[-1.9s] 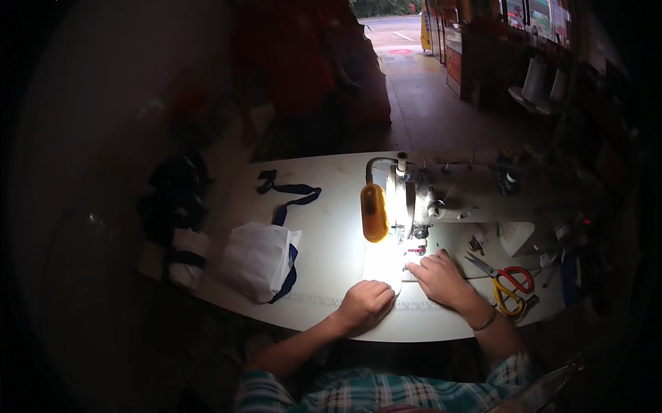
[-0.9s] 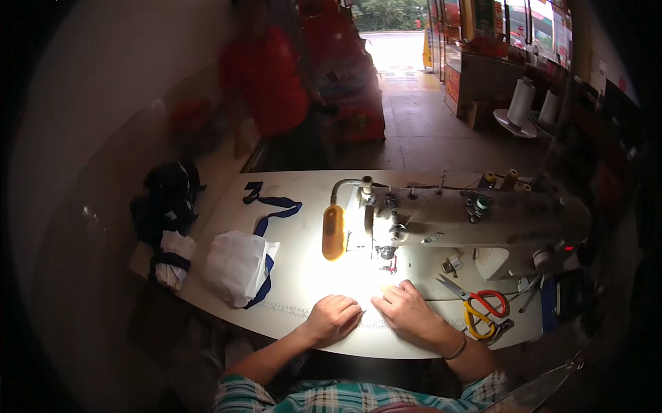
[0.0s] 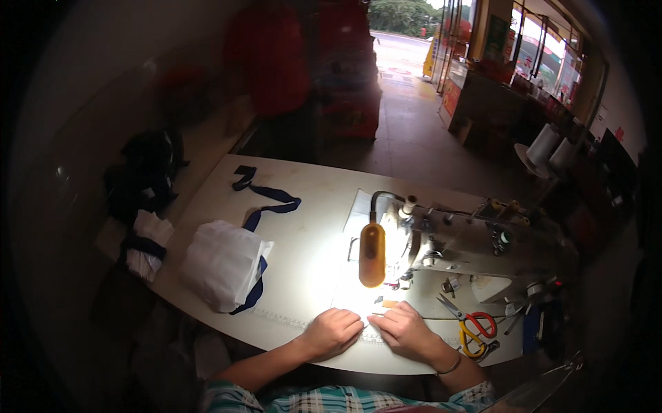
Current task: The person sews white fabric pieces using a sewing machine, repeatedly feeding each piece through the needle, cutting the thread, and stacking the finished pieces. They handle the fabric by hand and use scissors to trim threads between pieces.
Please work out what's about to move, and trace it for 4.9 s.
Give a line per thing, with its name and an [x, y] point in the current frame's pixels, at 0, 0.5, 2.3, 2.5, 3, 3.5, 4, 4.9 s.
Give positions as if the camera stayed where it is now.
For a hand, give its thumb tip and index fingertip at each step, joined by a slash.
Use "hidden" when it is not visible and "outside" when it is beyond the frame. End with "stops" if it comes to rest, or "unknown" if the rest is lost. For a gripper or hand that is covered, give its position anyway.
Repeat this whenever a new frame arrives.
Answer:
left hand: [358, 333]/[358, 328] [360, 335]/[362, 329] [360, 329]/[360, 324] stops

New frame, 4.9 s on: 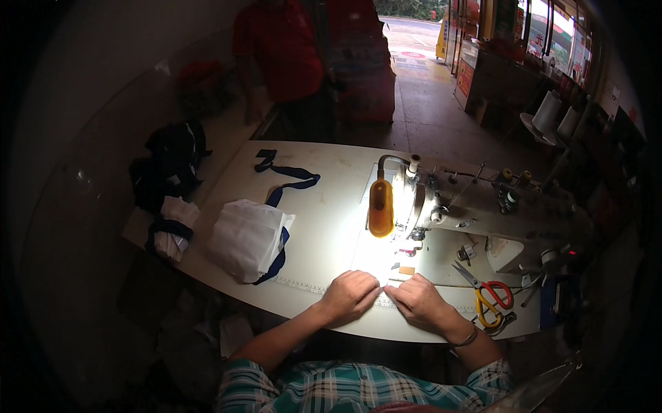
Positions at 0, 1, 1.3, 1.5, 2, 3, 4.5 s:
white fabric piece: [370, 255] [369, 257] [366, 258] [368, 258] [369, 263] [370, 262] [378, 238]
right hand: [392, 298]/[388, 292] [392, 298]/[385, 289] [393, 299]/[382, 287] [387, 302]/[380, 292] [386, 305]/[385, 302] [392, 302]/[383, 290] [395, 281]/[390, 269]

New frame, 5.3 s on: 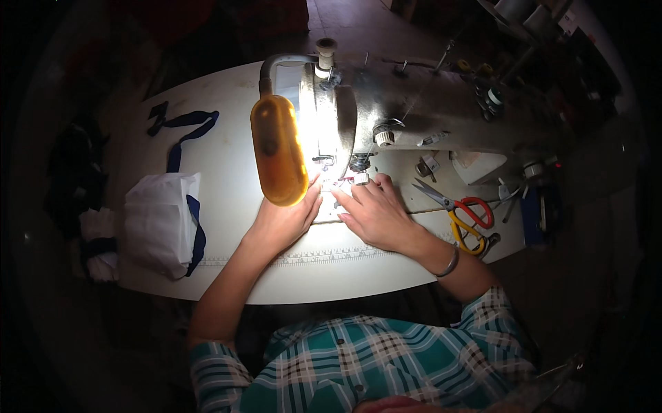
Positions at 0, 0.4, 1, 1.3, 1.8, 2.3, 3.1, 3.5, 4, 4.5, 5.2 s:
white fabric piece: [308, 157] [299, 151] [269, 122] [264, 116] [253, 112] [260, 108] [246, 104] [239, 98] [240, 84] [243, 85] [248, 134]
left hand: [320, 199]/[319, 183] [311, 189]/[314, 178] [316, 159]/[325, 136] [314, 148]/[319, 124] [316, 152]/[319, 142] [312, 151]/[317, 141] [312, 149]/[318, 142] [306, 147]/[312, 141] [318, 143]/[321, 140] [310, 141]/[314, 138] [290, 145]/[298, 144]
right hand: [341, 219]/[335, 194] [351, 215]/[343, 200] [366, 205]/[360, 199] [370, 198]/[365, 193] [372, 194]/[370, 191] [373, 192]/[371, 189] [382, 161]/[380, 142] [344, 107]/[343, 88] [310, 80]/[310, 72] [326, 76]/[330, 67] [383, 214]/[380, 201]

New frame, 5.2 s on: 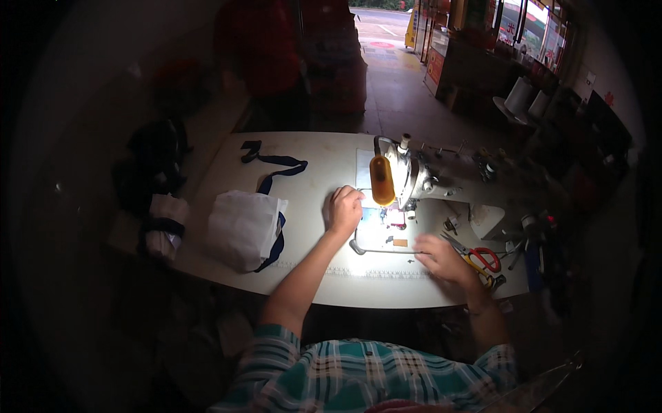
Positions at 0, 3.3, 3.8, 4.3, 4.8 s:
right hand: [417, 256]/[415, 248] [572, 375]/[599, 342] [575, 369]/[599, 345] [587, 335]/[608, 293] [408, 278]/[402, 271]

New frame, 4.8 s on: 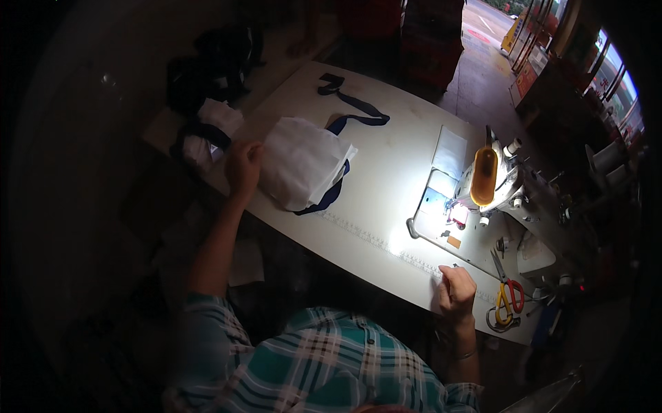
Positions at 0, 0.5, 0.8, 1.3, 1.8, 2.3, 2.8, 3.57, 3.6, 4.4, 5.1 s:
white fabric piece: [303, 160] [305, 157] [301, 162] [358, 215] [385, 239] [382, 241] [387, 245] [394, 245] [396, 245] [409, 238] [415, 225]
left hand: [261, 148]/[258, 145] [289, 165]/[287, 156] [288, 155]/[278, 142] [381, 202]/[372, 192] [407, 214]/[410, 202] [397, 206]/[398, 203] [418, 217]/[415, 213] [416, 231]/[425, 222] [414, 238]/[425, 229] [421, 233]/[429, 227] [420, 236]/[426, 233]
right hand: [443, 278]/[442, 269] [447, 272]/[446, 263] [450, 275]/[449, 268] [448, 267]/[447, 262] [434, 243]/[428, 232] [431, 243]/[423, 232] [429, 244]/[424, 234] [434, 243]/[427, 231] [435, 242]/[428, 230] [443, 237]/[437, 225] [445, 237]/[439, 226]

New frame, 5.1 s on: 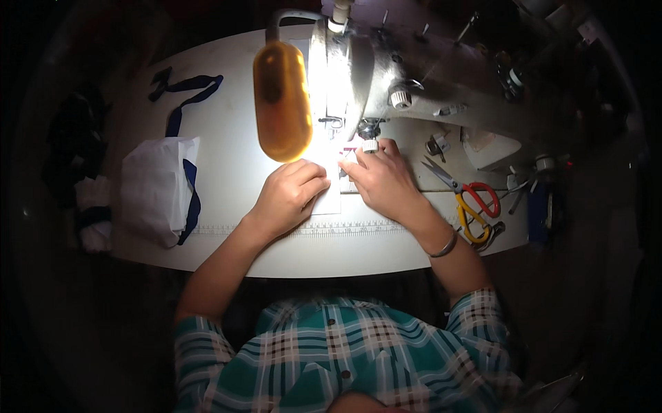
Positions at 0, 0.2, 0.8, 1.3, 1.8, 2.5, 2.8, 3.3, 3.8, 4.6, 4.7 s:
white fabric piece: [321, 171] [315, 167] [313, 166] [310, 160] [311, 141] [317, 137] [321, 131] [302, 106] [302, 95] [302, 65] [302, 65]
left hand: [322, 189]/[325, 183] [328, 210]/[329, 200] [327, 213]/[326, 209] [325, 209]/[327, 193] [327, 197]/[327, 177] [327, 178]/[323, 157] [322, 166]/[320, 150] [301, 150]/[313, 136] [324, 115]/[320, 101] [136, 202]/[133, 203] [135, 201]/[134, 202]
right hand: [355, 173]/[340, 164] [358, 173]/[341, 166] [355, 181]/[338, 173] [351, 187]/[337, 181] [351, 185]/[337, 178] [351, 172]/[334, 160] [352, 175]/[335, 160] [349, 175]/[336, 163] [348, 175]/[335, 165] [359, 171]/[347, 160] [363, 169]/[349, 159]

